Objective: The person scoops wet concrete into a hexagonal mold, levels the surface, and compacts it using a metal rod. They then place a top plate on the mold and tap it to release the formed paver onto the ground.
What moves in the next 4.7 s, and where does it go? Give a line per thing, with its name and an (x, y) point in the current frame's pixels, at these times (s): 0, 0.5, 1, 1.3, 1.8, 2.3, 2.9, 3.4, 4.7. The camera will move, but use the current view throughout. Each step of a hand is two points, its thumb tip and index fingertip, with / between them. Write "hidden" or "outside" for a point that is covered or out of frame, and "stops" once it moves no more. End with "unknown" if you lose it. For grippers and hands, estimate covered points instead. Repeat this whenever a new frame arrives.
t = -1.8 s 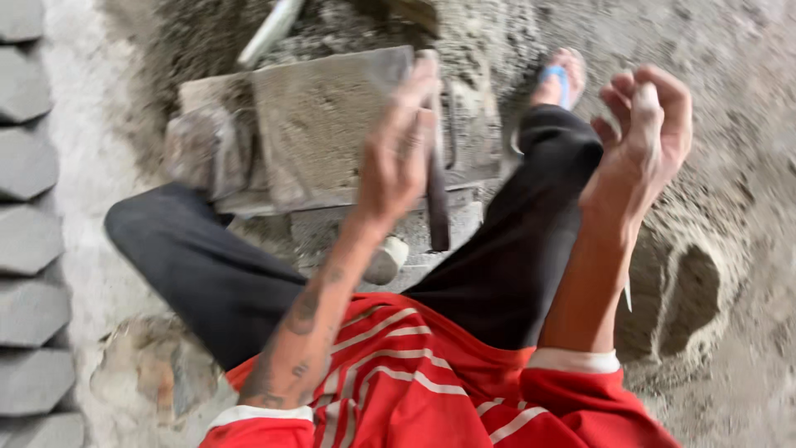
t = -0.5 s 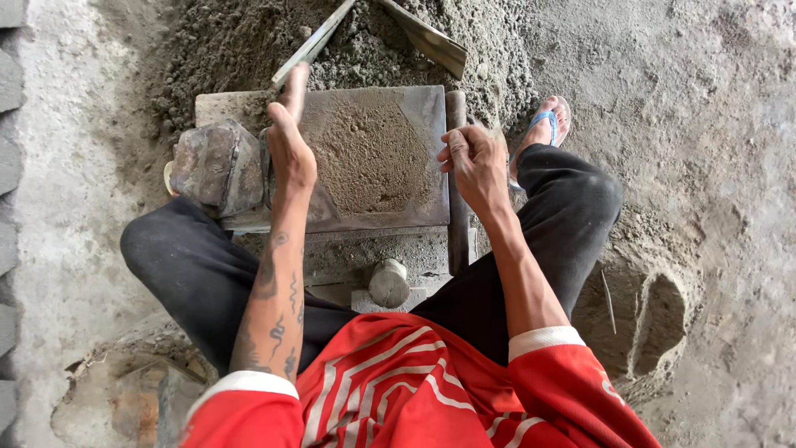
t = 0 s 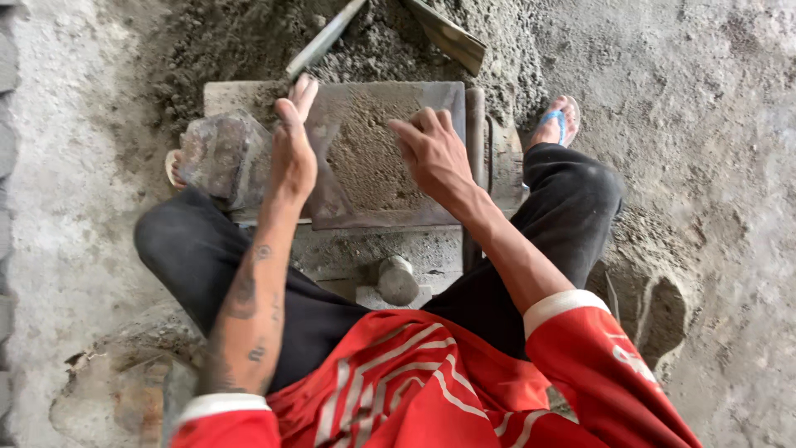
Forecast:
left hand: (282, 106)/(316, 78) (302, 81)/(331, 74) (314, 84)/(331, 78) (317, 88)/(330, 88) (323, 89)/(329, 85) (354, 122)/(367, 89) (350, 124)/(342, 84) (349, 149)/(327, 116) (270, 181)/(267, 131)
right hand: (398, 138)/(390, 125) (368, 132)/(372, 124) (374, 138)/(377, 134) (369, 146)/(373, 130) (377, 120)/(383, 137) (435, 98)/(428, 75) (385, 126)/(362, 116) (467, 136)/(484, 99) (352, 183)/(399, 141)

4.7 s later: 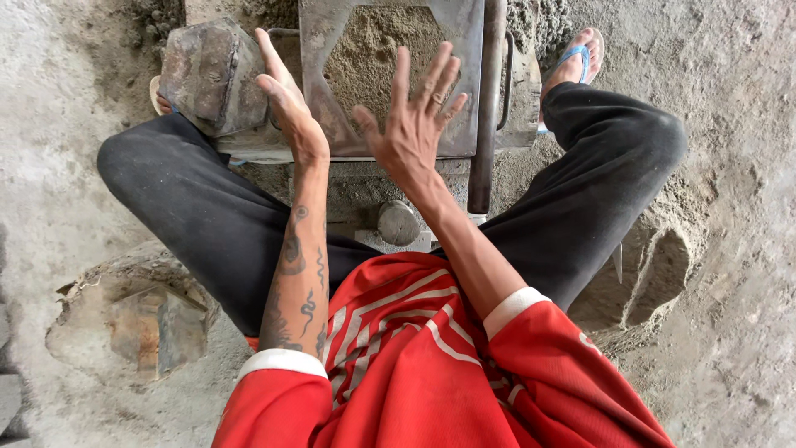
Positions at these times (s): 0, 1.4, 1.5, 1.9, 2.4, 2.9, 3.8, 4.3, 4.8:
left hand: (260, 86)/(256, 31) (313, 73)/(296, 17) (313, 73)/(296, 17) (318, 71)/(299, 15) (307, 73)/(289, 20) (363, 39)/outside (320, 10)/outside (199, 59)/(172, 52) (221, 88)/(185, 73)
right hand: (353, 102)/(407, 50) (357, 145)/(416, 56) (390, 96)/(448, 42) (381, 159)/(439, 61) (421, 45)/(473, 1) (454, 46)/outside (503, 8)/outside (256, 7)/(252, 0) (233, 49)/(197, 41)

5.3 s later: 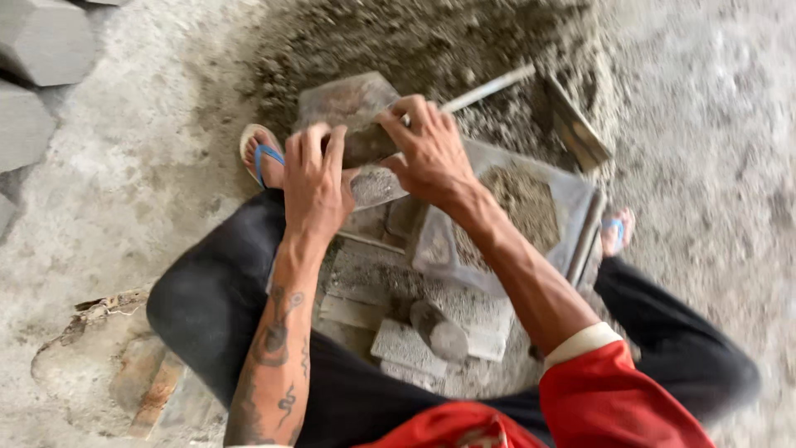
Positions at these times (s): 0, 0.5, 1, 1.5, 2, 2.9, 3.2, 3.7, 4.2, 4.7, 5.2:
hexagonal metal top plate with handle: (356, 139) (514, 225) (517, 227) (513, 218) (511, 228) stops
metal rod: (585, 243) (585, 243) (585, 243) (585, 243) (585, 243) (526, 269) (628, 247) (541, 234) (554, 259) (559, 262) (544, 274)
left hand: (357, 165)/(340, 131) (492, 226)/(513, 205) (506, 237)/(516, 208) (512, 227)/(516, 202) (498, 238)/(501, 191) (482, 237)/(469, 191) (467, 299)/(471, 213) (473, 295)/(476, 220) (458, 291)/(475, 225) (466, 287)/(476, 225) (473, 284)/(471, 223)
right hand: (389, 163)/(382, 122) (523, 253)/(548, 221) (526, 256)/(551, 226) (524, 245)/(537, 220) (594, 281)/(616, 273) (553, 291)/(524, 324) (704, 306)/(613, 332) (581, 309)/(547, 361) (578, 307)/(550, 353) (575, 313)/(545, 347) (569, 313)/(540, 350)

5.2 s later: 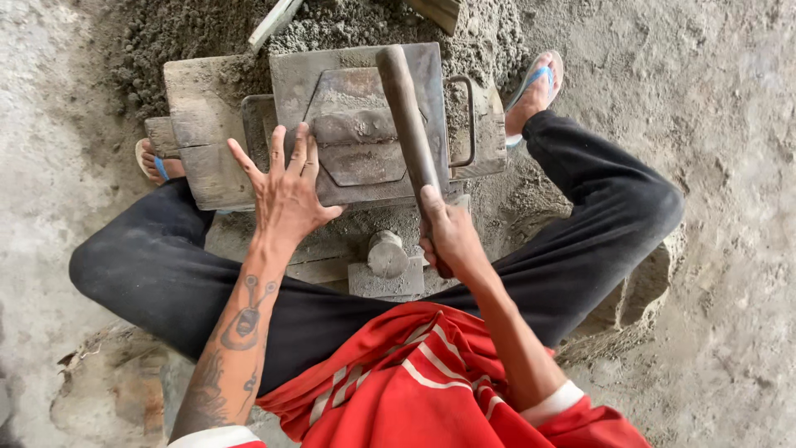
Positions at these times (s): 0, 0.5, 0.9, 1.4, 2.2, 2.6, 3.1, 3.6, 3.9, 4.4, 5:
metal rod: (418, 159) (421, 243) (405, 210) (389, 131) (403, 155) (426, 167) (417, 234) (390, 119) (374, 162) (417, 163) (397, 123)
left hand: (347, 200)/(313, 142) (337, 161)/(317, 145) (334, 165)/(314, 139) (313, 146)/(229, 123) (309, 142)/(221, 119) (309, 142)/(222, 121) (311, 127)/(227, 113) (309, 149)/(227, 122) (304, 139)/(216, 109) (305, 138)/(224, 115) (307, 132)/(227, 113)
right hand: (428, 186)/(422, 233) (431, 261)/(444, 305) (421, 237)/(426, 283) (388, 187)/(372, 230) (405, 177)/(402, 222) (427, 167)/(426, 219) (420, 245)/(431, 287) (382, 141)/(379, 185) (374, 176)/(375, 218) (420, 184)/(415, 229) (399, 158)/(395, 198)

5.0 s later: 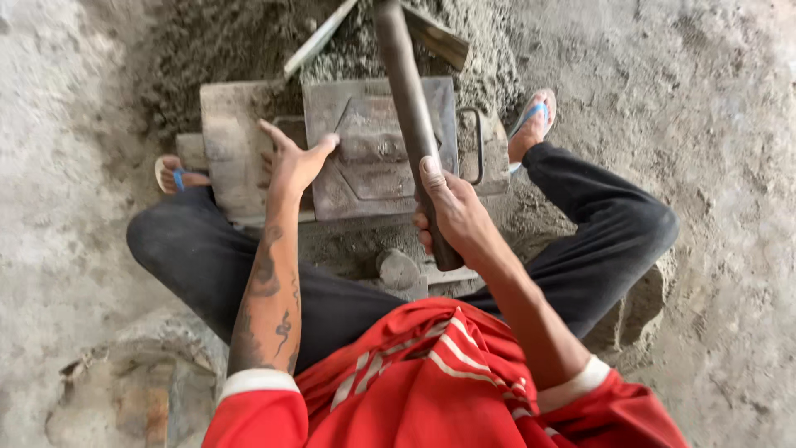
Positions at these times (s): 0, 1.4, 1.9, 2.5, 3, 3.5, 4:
metal rod: (418, 134) (402, 182) (439, 255) (413, 174) (499, 160) (490, 155) (502, 160)
left hand: (335, 141)/(260, 124) (350, 173)/(335, 132) (349, 167)/(338, 122) (357, 173)/(334, 125) (479, 134)/(482, 108) (481, 114)/(491, 103) (276, 128)/(247, 125)
right hand: (425, 159)/(417, 198) (409, 197)/(412, 229) (455, 267)/(465, 305) (429, 189)/(421, 226) (518, 160)/(499, 185) (493, 161)/(494, 193) (462, 100)/(457, 111)

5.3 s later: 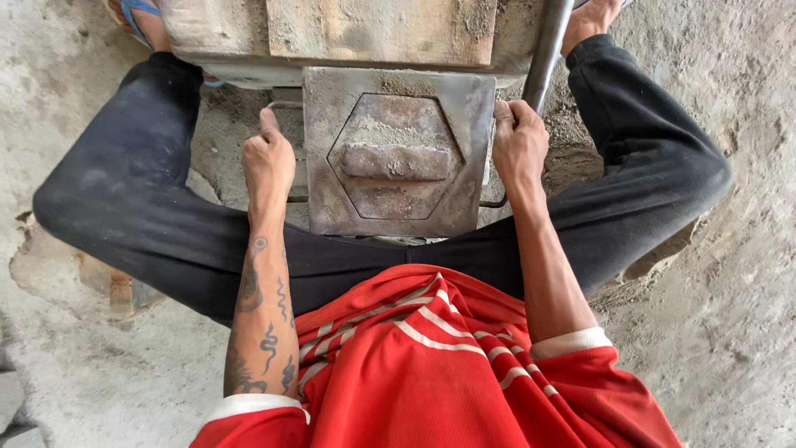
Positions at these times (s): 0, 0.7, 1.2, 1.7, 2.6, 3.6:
square metal mold with hexagonal cavity and side handles: (397, 153) (392, 149) (390, 144) (387, 136) stops
hexagonal metal top plate with handle: (396, 159) (398, 156) (398, 156) (398, 156) (397, 154) outside
left hand: (267, 111)/(286, 146) (303, 127)/(304, 151) (316, 128)/(298, 144) (404, 161)/(382, 125) (393, 172)/(389, 134) outside
right hand: (501, 105)/(495, 119) (462, 128)/(459, 128) (450, 125)/(453, 117) (449, 100)/(442, 91) (412, 178)/(419, 138) outside

